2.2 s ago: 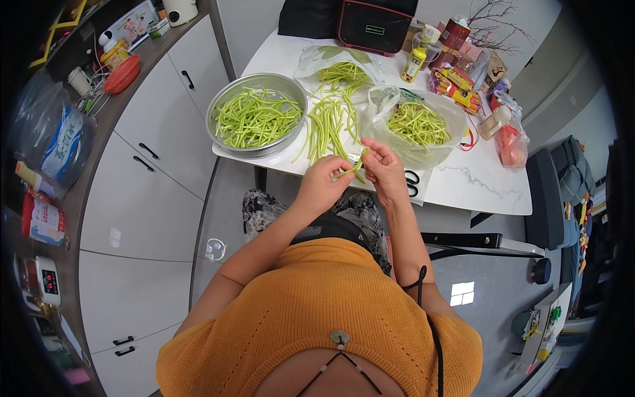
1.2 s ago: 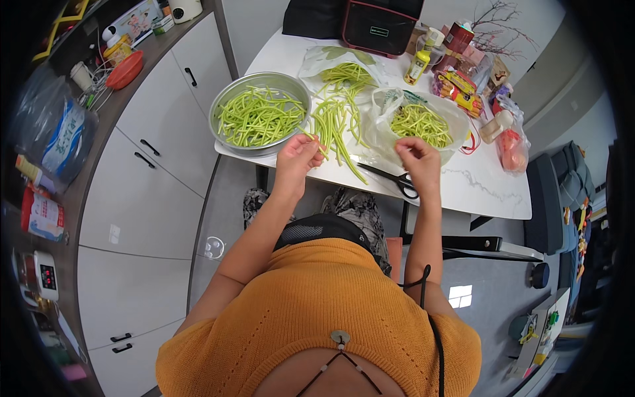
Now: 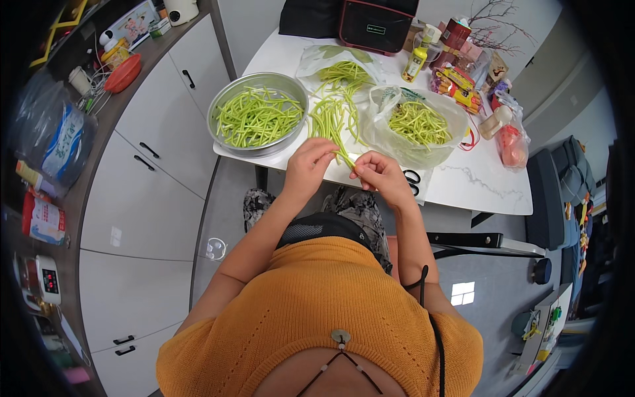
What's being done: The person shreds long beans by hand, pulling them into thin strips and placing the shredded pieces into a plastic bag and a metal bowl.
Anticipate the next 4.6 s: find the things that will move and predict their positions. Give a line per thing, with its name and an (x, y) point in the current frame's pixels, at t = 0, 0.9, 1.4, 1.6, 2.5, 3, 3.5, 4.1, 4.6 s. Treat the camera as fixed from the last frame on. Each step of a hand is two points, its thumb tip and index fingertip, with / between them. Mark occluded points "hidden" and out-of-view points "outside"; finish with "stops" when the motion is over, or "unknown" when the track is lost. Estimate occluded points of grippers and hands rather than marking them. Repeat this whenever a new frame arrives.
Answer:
long green bean: (343, 157) (357, 162) (355, 158) (347, 161) (262, 123) hidden hidden hidden hidden
long green bean: (341, 150) (341, 150) (341, 150) (341, 150) (341, 150) (348, 142) (340, 152) (330, 158) (340, 155)
left hand: (331, 155)/(336, 144) (348, 171)/(350, 162) (346, 167)/(353, 166) (337, 160)/(344, 159) (270, 125)/(267, 115) (300, 142)/(301, 135) (322, 150)/(325, 145) (329, 152)/(335, 151) (329, 156)/(332, 152)
right hand: (357, 168)/(356, 168) (364, 159)/(359, 148) (364, 159)/(366, 156) (356, 168)/(358, 162) (367, 154)/(369, 149) (355, 150)/(362, 152) (376, 142)/(377, 143) (348, 172)/(350, 165) (355, 164)/(356, 159)

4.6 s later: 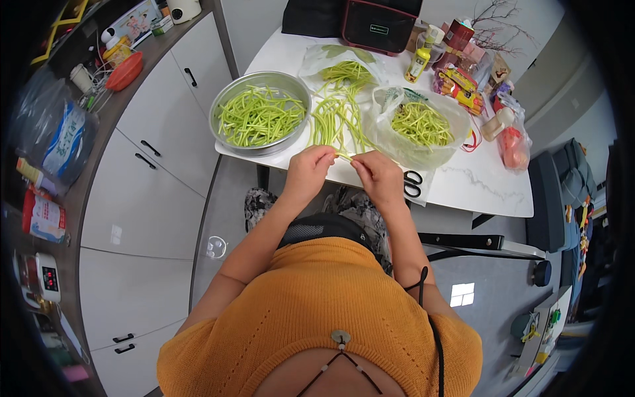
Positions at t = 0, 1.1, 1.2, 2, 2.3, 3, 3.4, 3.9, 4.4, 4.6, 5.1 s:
long green bean: (342, 156) (325, 149) (325, 149) (337, 158) (346, 164) (355, 147) (356, 147) (356, 151) (354, 150) (353, 150) (354, 155)
left hand: (331, 156)/(334, 153) (322, 150)/(325, 147) (323, 150)/(326, 147) (333, 163)/(337, 161) (342, 172)/(340, 162) (329, 163)/(328, 157) (330, 165)/(330, 159) (329, 163)/(329, 157) (329, 164)/(328, 159) (330, 166)/(330, 160) (333, 169)/(333, 164)
right hand: (357, 164)/(358, 160) (416, 133)/(422, 126) (414, 135)/(420, 127) (368, 159)/(372, 161) (354, 158)/(355, 160) (388, 139)/(363, 136) (393, 142)/(364, 136) (397, 144)/(360, 144) (368, 164)/(359, 144) (364, 160)/(360, 142) (372, 153)/(368, 141)

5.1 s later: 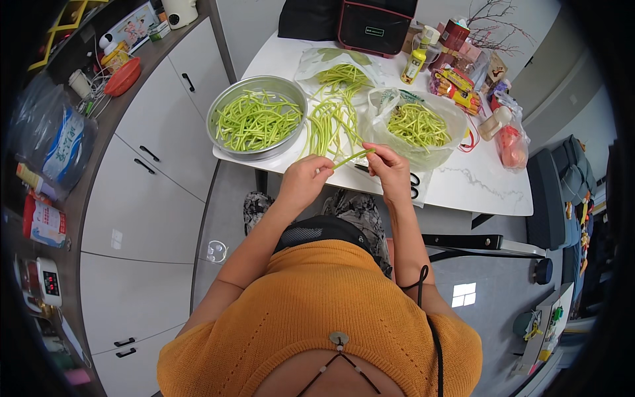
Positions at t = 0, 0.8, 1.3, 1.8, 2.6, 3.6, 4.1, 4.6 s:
long green bean: (350, 158) (298, 138) (301, 131) (316, 143) (334, 154) (345, 157) (263, 123) hidden
left hand: (330, 172)/(330, 166) (302, 142)/(303, 138) (309, 145)/(311, 143) (320, 148)/(324, 144) (317, 150)/(321, 148) (337, 170)/(342, 168) (271, 128)/(272, 123) (268, 132)/(268, 122)
right hand: (368, 155)/(365, 143) (361, 178)/(358, 174) (394, 141)/(394, 131) (342, 171)/(343, 171) (351, 174)/(344, 152) (356, 163)/(355, 155) (422, 139)/(424, 131) (385, 153)/(383, 150)

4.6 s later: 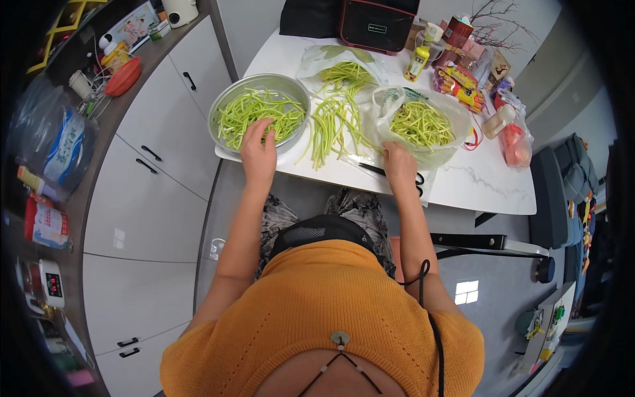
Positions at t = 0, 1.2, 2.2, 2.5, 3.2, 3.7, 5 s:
long green bean: (375, 148) (339, 161) (344, 154) (353, 173) (366, 166) (367, 158) (369, 164)
left hand: (271, 132)/(270, 121) (332, 148)/(335, 149) (320, 152)/(322, 147) (325, 155)/(327, 152) (350, 181)/(352, 177) (344, 177)/(346, 175) (349, 178)/(352, 171)
right hand: (388, 151)/(387, 148) (348, 180)/(350, 173) (368, 168)/(367, 159) (362, 188)/(355, 178) (378, 155)/(368, 144) (385, 151)/(370, 148) (379, 158)/(368, 148)

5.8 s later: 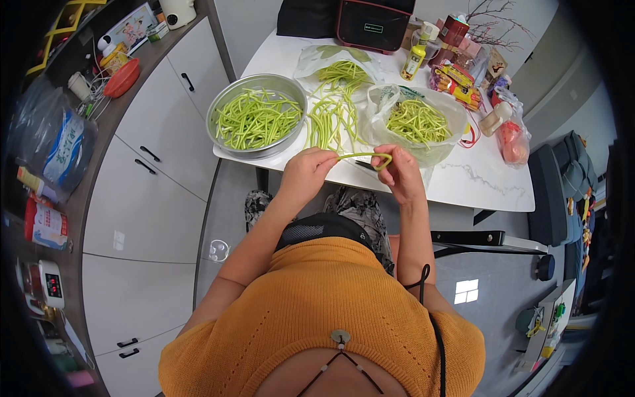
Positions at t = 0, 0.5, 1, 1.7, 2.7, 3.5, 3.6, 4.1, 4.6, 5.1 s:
long green bean: (365, 154) (361, 155) (359, 148) (285, 121) (335, 160) (361, 158) (364, 159) (363, 153) (362, 162) (361, 160)
left hand: (332, 162)/(334, 156) (339, 165)/(341, 160) (341, 162)/(346, 160) (286, 128)/(291, 123) (332, 151)/(332, 150) (353, 176)/(352, 178) (356, 177)/(356, 178) (346, 169)/(348, 167) (345, 166)/(346, 166) (352, 172)/(353, 172)
right hand: (392, 151)/(376, 148) (371, 162)/(361, 147) (375, 152)/(374, 141) (402, 155)/(401, 152) (347, 174)/(348, 171) (371, 150)/(367, 148) (375, 148)/(370, 147) (392, 139)/(366, 145) (375, 161)/(356, 156) (367, 157)/(364, 157)

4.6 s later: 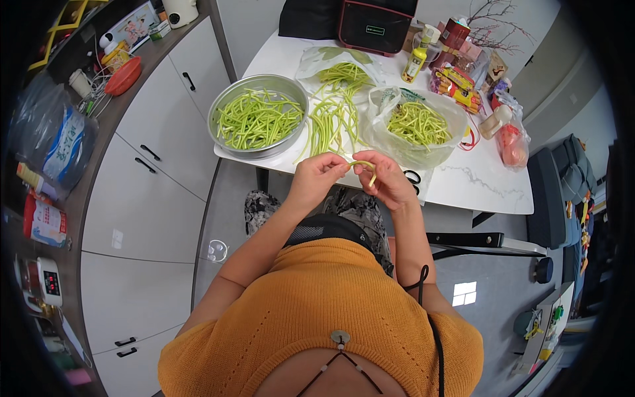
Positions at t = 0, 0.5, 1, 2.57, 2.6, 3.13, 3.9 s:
long green bean: (363, 164) (362, 162) (339, 160) hidden hidden hidden hidden
long green bean: hidden hidden hidden hidden hidden (339, 151) (354, 143)
left hand: (346, 167)/(347, 167) (353, 173)/(354, 174) (338, 157)/(340, 159) (319, 157)/(319, 149) (321, 157)/(321, 148) (330, 154)/(332, 151) (340, 133)/(340, 129)
right hand: (376, 163)/(358, 158) (368, 159)/(365, 158) (351, 174)/(353, 168) (397, 113)/(399, 106) (406, 111)/(408, 102) (353, 156)/(353, 150) (365, 157)/(368, 147)

